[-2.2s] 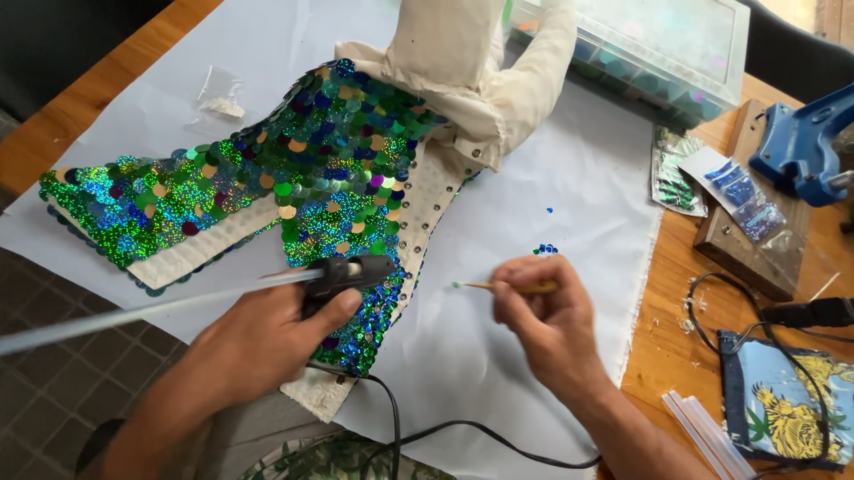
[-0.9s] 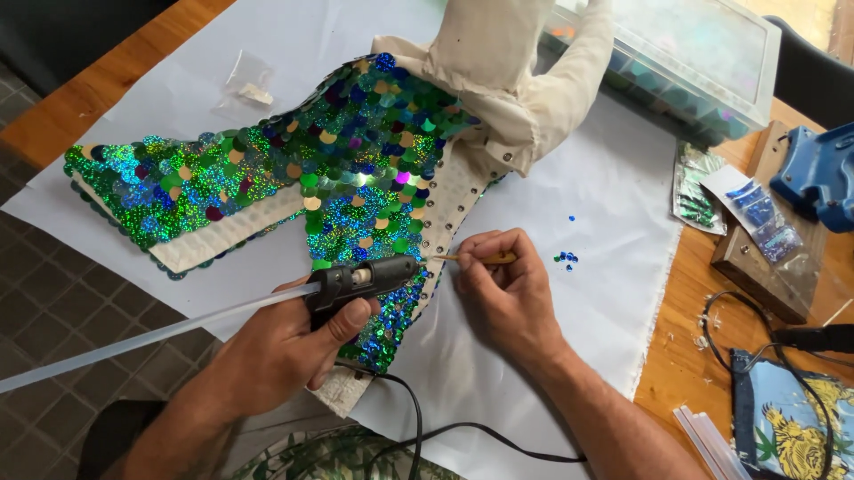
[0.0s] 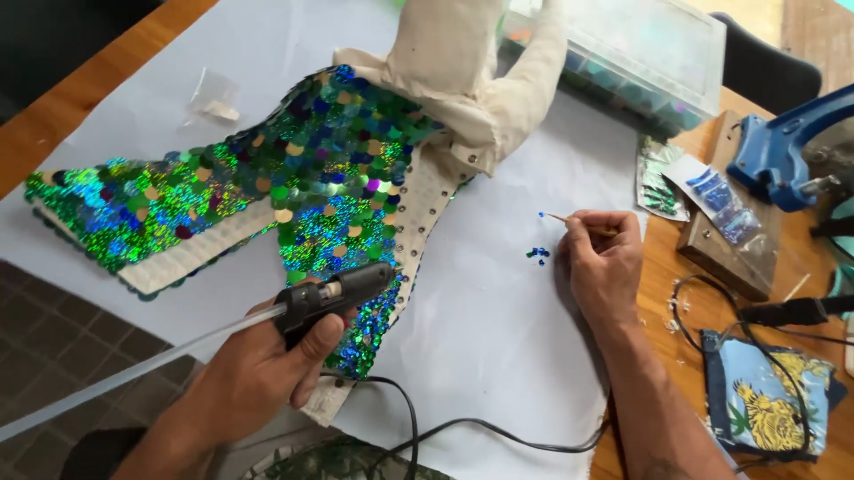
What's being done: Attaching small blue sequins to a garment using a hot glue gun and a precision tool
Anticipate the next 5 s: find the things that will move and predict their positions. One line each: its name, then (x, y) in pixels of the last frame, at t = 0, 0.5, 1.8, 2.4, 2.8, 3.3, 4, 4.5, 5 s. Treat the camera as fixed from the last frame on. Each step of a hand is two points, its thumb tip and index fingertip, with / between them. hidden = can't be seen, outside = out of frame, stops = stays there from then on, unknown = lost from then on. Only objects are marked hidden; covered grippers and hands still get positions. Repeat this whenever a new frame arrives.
black hot glue gun: (328, 295) (339, 284) (355, 280) (334, 289) (332, 289) (327, 288) (327, 292) (355, 285) (359, 280)
wooden-handled pick tool: (583, 225) (587, 227) (560, 243) (441, 270) (438, 272) (459, 262) (580, 266) stops
small blue sequin: (542, 213) (546, 212) (514, 227) (398, 270) hidden hidden hidden hidden hidden
left hand: (338, 321)/(354, 331) (349, 304)/(355, 299) (368, 296)/(353, 303) (339, 309)/(338, 306) (337, 308)/(340, 303) (337, 310)/(333, 319) (337, 316)/(348, 321) (361, 303)/(362, 292) (369, 299)/(365, 287)
right hand: (571, 220)/(585, 224) (576, 223)/(593, 224) (547, 242)/(565, 245) (433, 274)/(445, 270) (428, 276)/(439, 273) (457, 265)/(468, 263) (568, 264)/(585, 264) (570, 265)/(590, 271) (567, 267)/(586, 273)

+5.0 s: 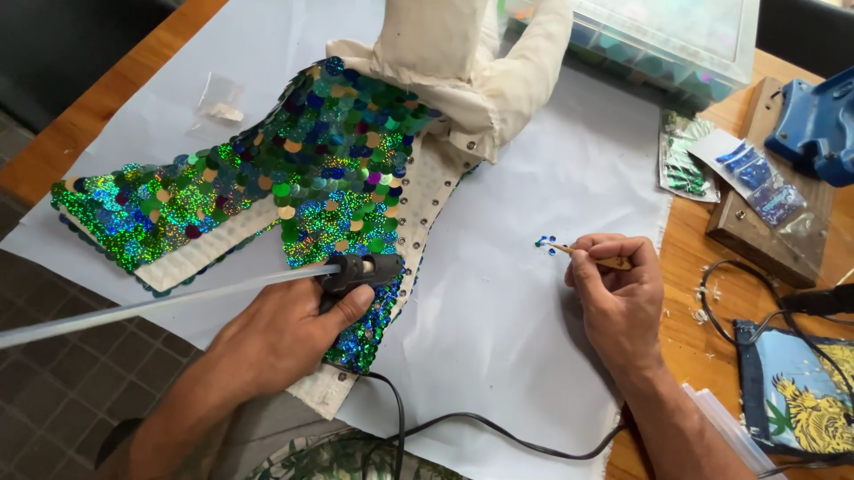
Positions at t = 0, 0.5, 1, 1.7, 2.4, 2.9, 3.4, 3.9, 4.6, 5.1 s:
black hot glue gun: (360, 271) (363, 269) (341, 274) (339, 277) (322, 283) (320, 264) (345, 253) (363, 253) (341, 264) (333, 267)
wooden-handled pick tool: (590, 256) (590, 256) (455, 265) (453, 262) (614, 240) (599, 252) (516, 239) (492, 245) (438, 247) (429, 251)
small blue sequin: hidden hidden hidden hidden (564, 247) (564, 247) (464, 238) (444, 243) (401, 249) hidden
left hand: (368, 289)/(369, 278) (372, 286)/(362, 294) (345, 294)/(340, 307) (343, 298)/(342, 312) (329, 307)/(329, 314) (325, 288)/(316, 297) (353, 268)/(333, 290) (371, 268)/(354, 280) (345, 282)/(340, 295) (338, 283)/(327, 307)
right hand: (580, 254)/(601, 259) (579, 255)/(599, 261) (450, 269)/(462, 268) (444, 266)/(458, 264) (598, 238)/(618, 233) (594, 248)/(609, 244) (508, 239)/(531, 237) (483, 244)/(502, 245) (432, 249)/(437, 245) (425, 253)/(431, 250)

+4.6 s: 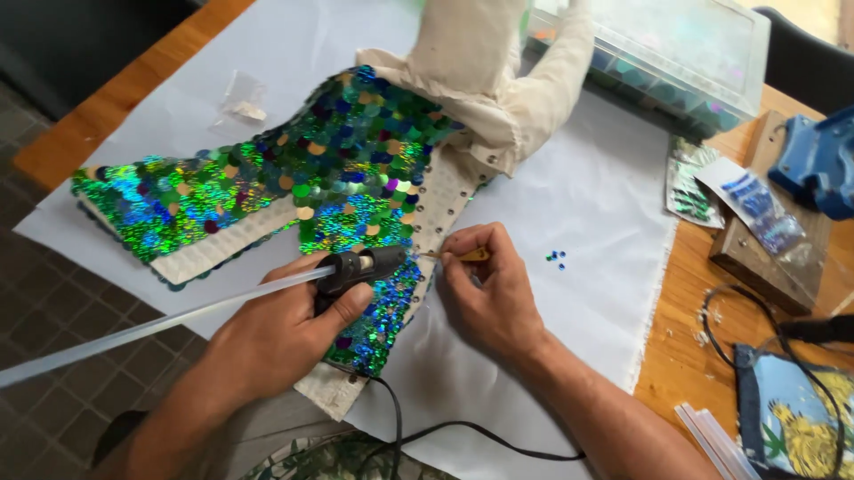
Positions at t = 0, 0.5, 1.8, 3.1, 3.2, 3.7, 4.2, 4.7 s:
black hot glue gun: (360, 267) (353, 268) (356, 253) (373, 251) (372, 250) (376, 251) (357, 254) (349, 259)
wooden-handled pick tool: (455, 255) (446, 259) (601, 262) (569, 269) (567, 266) (567, 267) (488, 258) (441, 253)
small blue sequin: hidden hidden hidden (525, 253) (523, 251) (524, 252) (444, 253) hidden
left hand: (365, 285)/(355, 296) (358, 285)/(342, 308) (363, 269)/(351, 277) (382, 266)/(360, 271) (383, 266)/(364, 273) (388, 264)/(356, 298) (364, 273)/(346, 287) (353, 275)/(355, 285)
right hand: (449, 256)/(455, 253) (441, 260)/(448, 257) (588, 259)/(612, 270) (562, 267)/(582, 273) (558, 268)/(577, 273) (560, 268)/(577, 273) (481, 259)/(495, 258) (442, 256)/(445, 252)

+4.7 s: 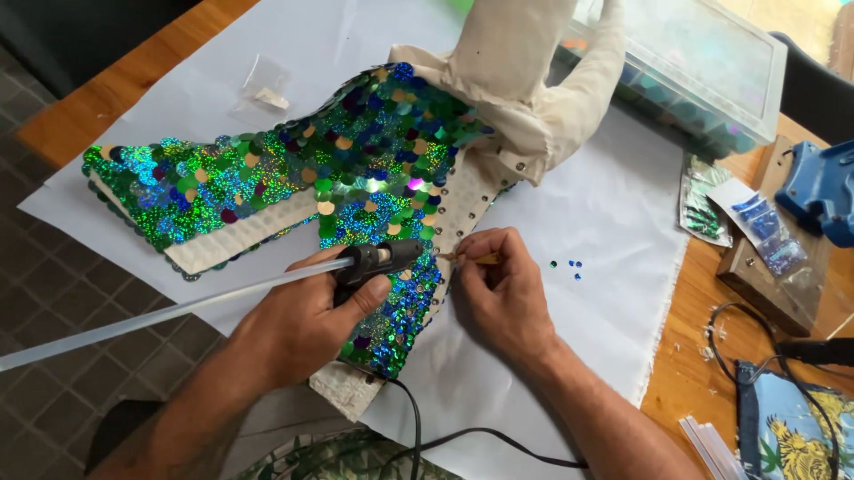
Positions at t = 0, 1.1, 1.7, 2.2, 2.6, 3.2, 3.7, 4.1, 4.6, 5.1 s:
black hot glue gun: (378, 259) (374, 253) (394, 244) (403, 246) (404, 249) (391, 247) (383, 242) (381, 249) (384, 283) (386, 278)
wooden-handled pick tool: (467, 257) (603, 281) (607, 279) (605, 278) (601, 279) (468, 252) (473, 249) (501, 242) (638, 276) (620, 273)
left hand: (384, 276)/(379, 284) (382, 272)/(371, 272) (405, 265)/(377, 283) (416, 259)/(375, 294) (419, 258)/(365, 301) (396, 263)/(370, 292) (382, 261)/(366, 285) (382, 275)/(371, 294) (390, 311)/(388, 302) (393, 300)/(382, 322)
right hand: (467, 260)/(472, 257) (595, 276)/(615, 281) (597, 277)/(622, 283) (594, 277)/(617, 280) (589, 272)/(615, 280) (456, 255)/(472, 252) (466, 252)/(482, 246) (488, 236)/(508, 238) (629, 280)/(626, 269) (618, 270)/(613, 269)

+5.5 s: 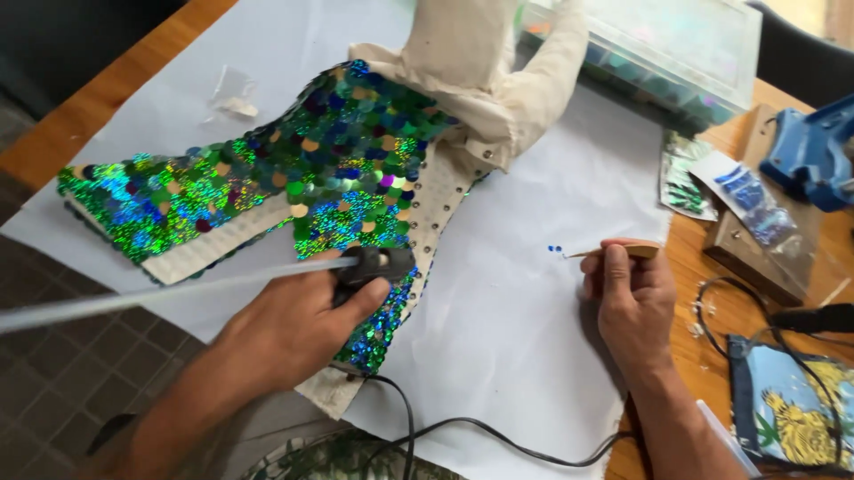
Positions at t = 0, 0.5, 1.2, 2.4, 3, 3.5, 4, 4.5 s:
black hot glue gun: (372, 265) (383, 260) (372, 266) (353, 258) (357, 251) (371, 250) (382, 252) (370, 247)
wooden-handled pick tool: (611, 252) (608, 255) (479, 240) (519, 253) (602, 245) (614, 241) (615, 242) (506, 242)
small blue sequin: (558, 248) (558, 248) (558, 248) (558, 248) (558, 248) (561, 243) (561, 242) (460, 255)
left hand: (384, 282)/(359, 307) (394, 274)/(366, 306) (381, 284)/(358, 303) (358, 277)/(344, 295) (366, 275)/(328, 324) (381, 266)/(348, 301) (392, 264)/(370, 282) (380, 264)/(340, 306)
right hand: (612, 249)/(607, 252) (608, 253)/(602, 253) (478, 240)/(472, 241) (529, 253)/(515, 252) (593, 239)/(597, 240) (605, 237)/(610, 239) (604, 236)/(611, 239) (495, 246)/(501, 240)

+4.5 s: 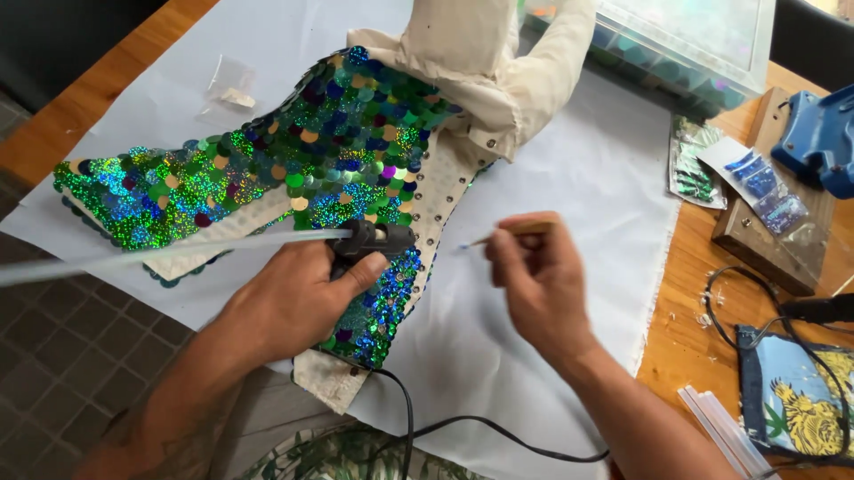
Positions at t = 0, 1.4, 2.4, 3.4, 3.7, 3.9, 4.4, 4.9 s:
black hot glue gun: (371, 240) (349, 246) (313, 235) (325, 240) (329, 241) (329, 241) (341, 246) (345, 251)
wooden-handled pick tool: (510, 233) (447, 239) (467, 281) (448, 255) (447, 248) (450, 247) (554, 223) (526, 228)
left hand: (382, 257)/(342, 301) (354, 265)/(345, 284) (328, 256)/(295, 341) (334, 262)/(318, 295) (338, 264)/(326, 293) (339, 263)/(322, 296) (343, 266)/(341, 274) (352, 275)/(334, 303)
right hand: (499, 237)/(505, 231) (437, 243)/(440, 240) (451, 264)/(428, 254) (415, 250)/(417, 250) (440, 252)/(428, 255) (445, 249)/(434, 254) (538, 228)/(547, 227) (502, 214)/(501, 257)

